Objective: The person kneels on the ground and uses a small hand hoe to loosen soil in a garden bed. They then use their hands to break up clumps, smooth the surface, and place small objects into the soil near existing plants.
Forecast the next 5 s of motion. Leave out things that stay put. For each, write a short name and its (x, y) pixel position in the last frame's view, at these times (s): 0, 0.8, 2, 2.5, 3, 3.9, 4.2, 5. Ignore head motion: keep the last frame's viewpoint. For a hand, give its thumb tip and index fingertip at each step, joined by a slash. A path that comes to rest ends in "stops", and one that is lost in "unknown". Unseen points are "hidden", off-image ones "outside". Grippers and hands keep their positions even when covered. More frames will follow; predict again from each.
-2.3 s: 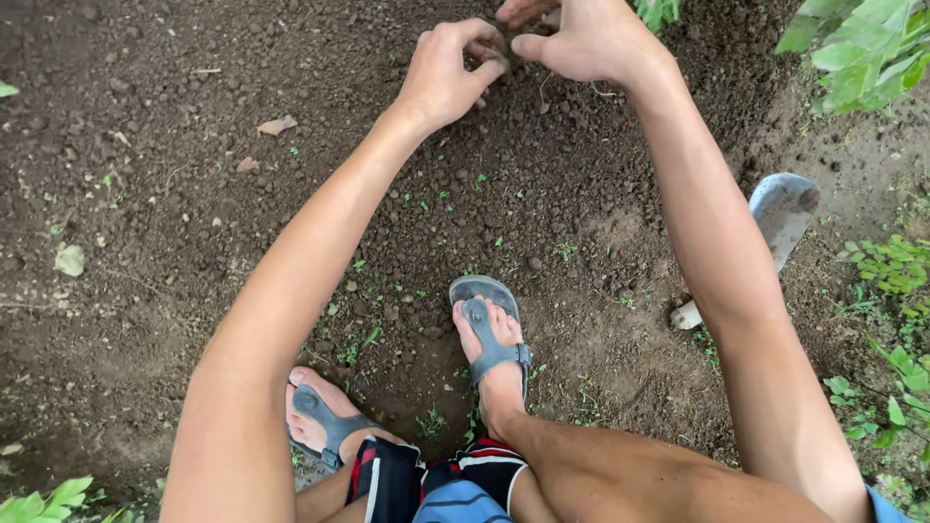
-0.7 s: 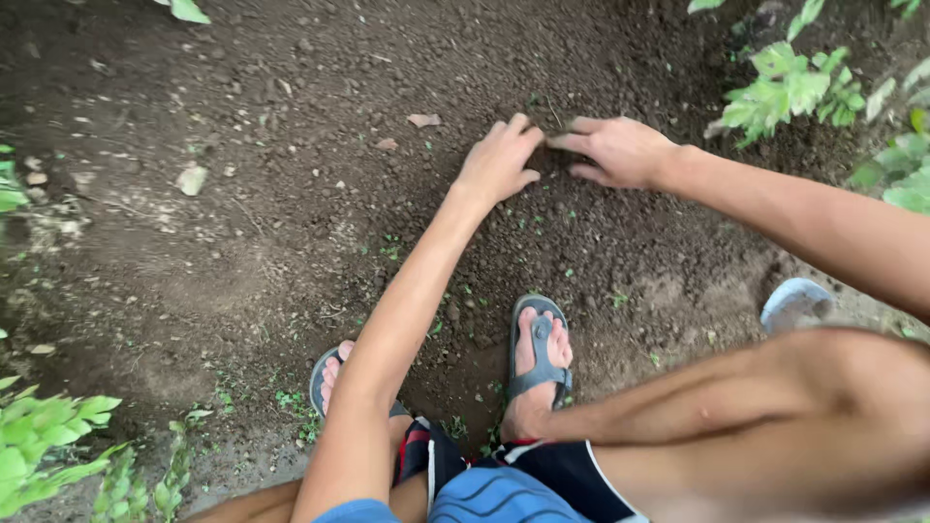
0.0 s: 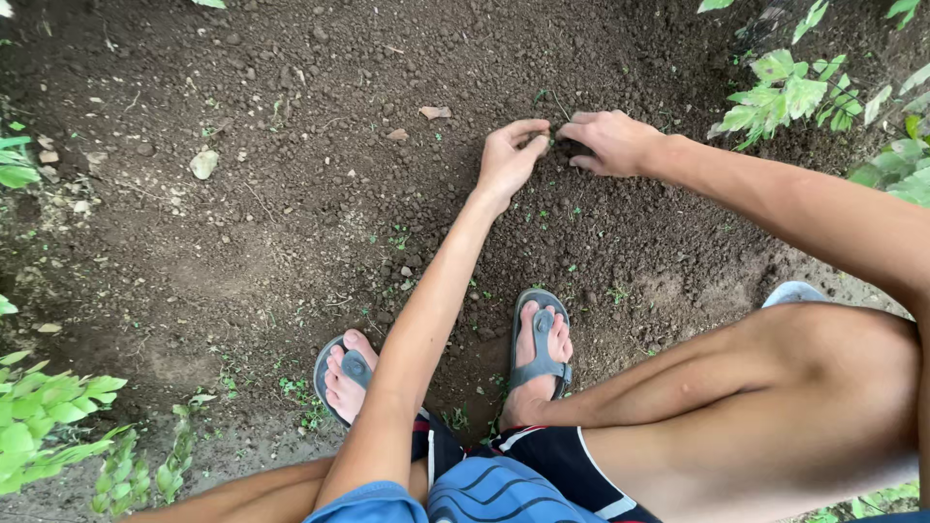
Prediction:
left hand: (544, 139)/(548, 124) (542, 125)/(552, 105) (542, 174)/(537, 134) (543, 178)/(544, 163) (539, 163)/(541, 148) (545, 139)/(542, 121) (547, 126)/(549, 121) (631, 170)/(640, 116)
right hand: (580, 164)/(570, 140) (550, 151)/(555, 127) (565, 165)/(557, 126) (559, 179)/(551, 148) (555, 165)/(546, 141) (544, 149)/(558, 128) (557, 146)/(550, 134) (616, 201)/(622, 191)

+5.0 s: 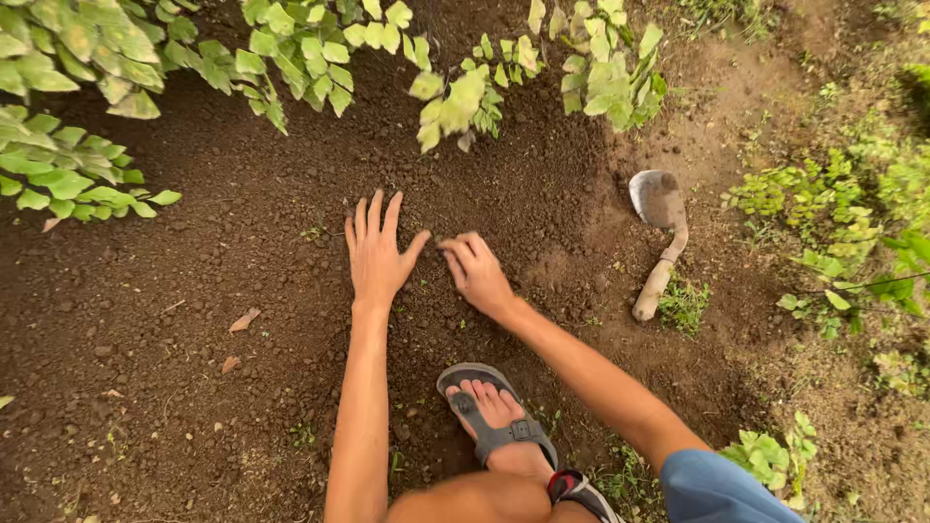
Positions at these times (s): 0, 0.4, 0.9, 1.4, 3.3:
left hand: (426, 232)/(396, 192) (390, 195)/(384, 176) (386, 194)/(378, 180) (348, 193)/(342, 192) (320, 160)/(284, 144)
right hand: (444, 256)/(441, 244) (507, 111)/(525, 92) (382, 166)/(380, 157) (362, 222)/(336, 220) (337, 151)/(336, 142)

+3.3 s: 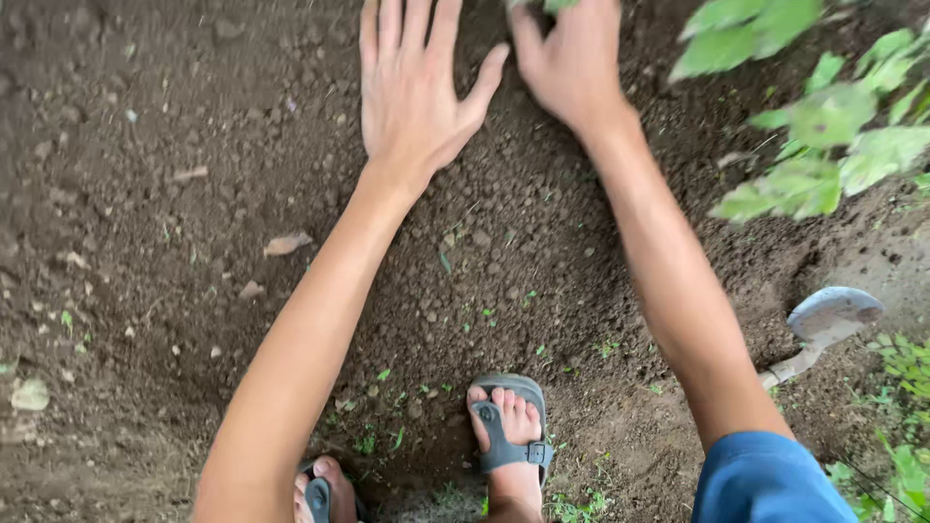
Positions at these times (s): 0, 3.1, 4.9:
left hand: (500, 53)/outside (477, 53)/outside (474, 60)/outside
right hand: (526, 32)/(535, 17) outside unknown

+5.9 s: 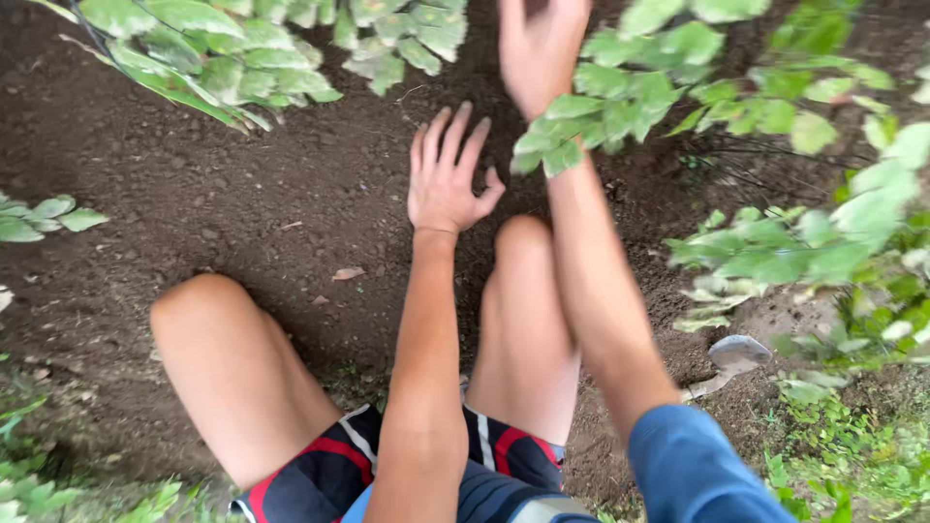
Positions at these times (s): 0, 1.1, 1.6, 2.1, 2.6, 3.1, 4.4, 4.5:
small hand hoe with wooden handle: (725, 373) (725, 373) (725, 373) (725, 373) (725, 373) (725, 373) (725, 373) (776, 346)
left hand: (489, 174)/(483, 122) (348, 241)/(338, 228) (340, 302)/(329, 281) (394, 383)/(378, 370) (391, 412)/(390, 396) (420, 385)/(450, 388) (318, 473)/(313, 465) (325, 480)/(319, 474)
right hand: (498, 31)/(504, 14) (398, 314)/(387, 296) (491, 285)/(494, 250) (404, 447)/(395, 419) (421, 409)/(415, 399) (428, 415)/(432, 406) (654, 369)/(685, 364) (653, 379)/(684, 370)

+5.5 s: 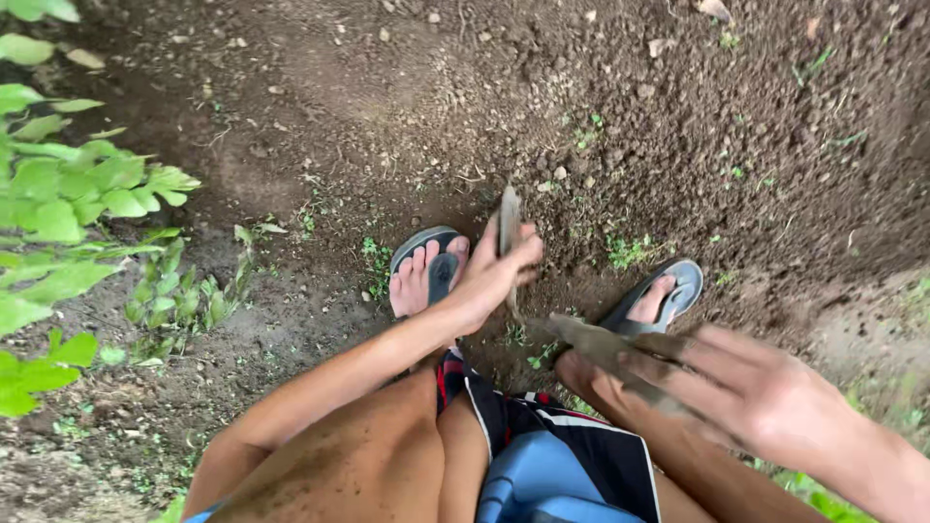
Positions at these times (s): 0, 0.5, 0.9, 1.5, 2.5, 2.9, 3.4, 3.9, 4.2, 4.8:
small hand hoe with wooden handle: (545, 325) (536, 259) (534, 266) (609, 127) (513, 275) (506, 271) (655, 186) (511, 273) (488, 277) (482, 227)
left hand: (525, 233)/(527, 213) (555, 210)/(562, 207) (560, 256)/(535, 206) (572, 114)/(578, 144) (530, 243)/(517, 218) (526, 187)/(540, 206) (589, 166)/(576, 171) (507, 275)/(517, 269) (485, 264)/(497, 261) (487, 198)/(484, 198)
right hand: (673, 401)/(645, 360) (504, 279)/(537, 278) (511, 292)/(519, 270) (649, 80)/(654, 77) (492, 296)/(508, 287) (489, 270)/(499, 250) (786, 27)/(758, 82) (520, 292)/(536, 283) (463, 313)/(478, 286) (498, 204)/(511, 181)

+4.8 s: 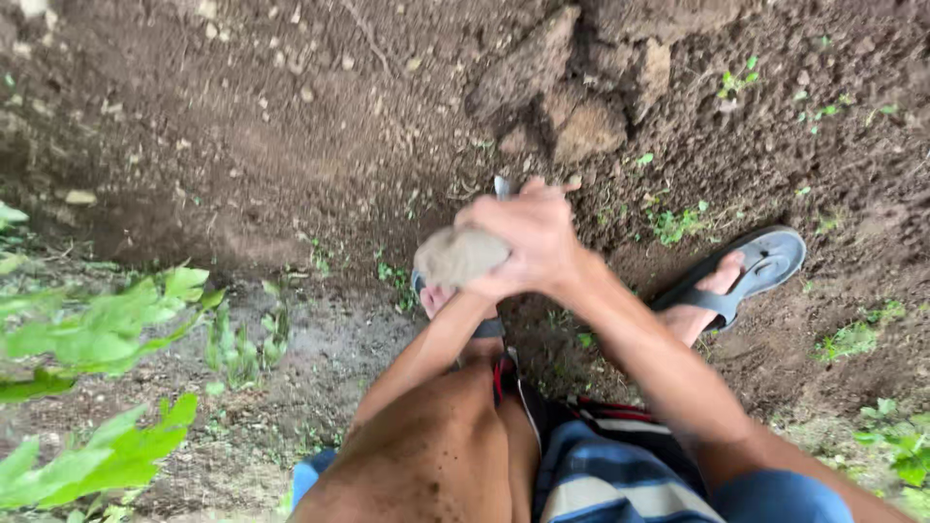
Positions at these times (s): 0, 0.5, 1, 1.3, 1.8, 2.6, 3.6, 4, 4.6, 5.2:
small hand hoe with wooden handle: (494, 232) (650, 341) (495, 309) (497, 293) (457, 263) (528, 305) (590, 195) (624, 370) (425, 325) (400, 244)
left hand: (485, 214)/(479, 219) (566, 301)/(582, 251) (470, 305)/(490, 290) (472, 311)/(489, 283) (476, 233)/(512, 229) (527, 306)/(553, 311) (575, 215)/(586, 246) (564, 339)/(578, 302) (439, 282)/(449, 276) (421, 218)/(438, 225)
right hand: (472, 261)/(485, 225) (848, 298)/(830, 297) (449, 412)/(447, 367) (445, 390)/(442, 346) (398, 313)/(409, 280) (498, 367)/(506, 355) (552, 180)/(557, 180) (768, 308)/(749, 303) (387, 390)/(394, 387) (369, 286)/(374, 245)

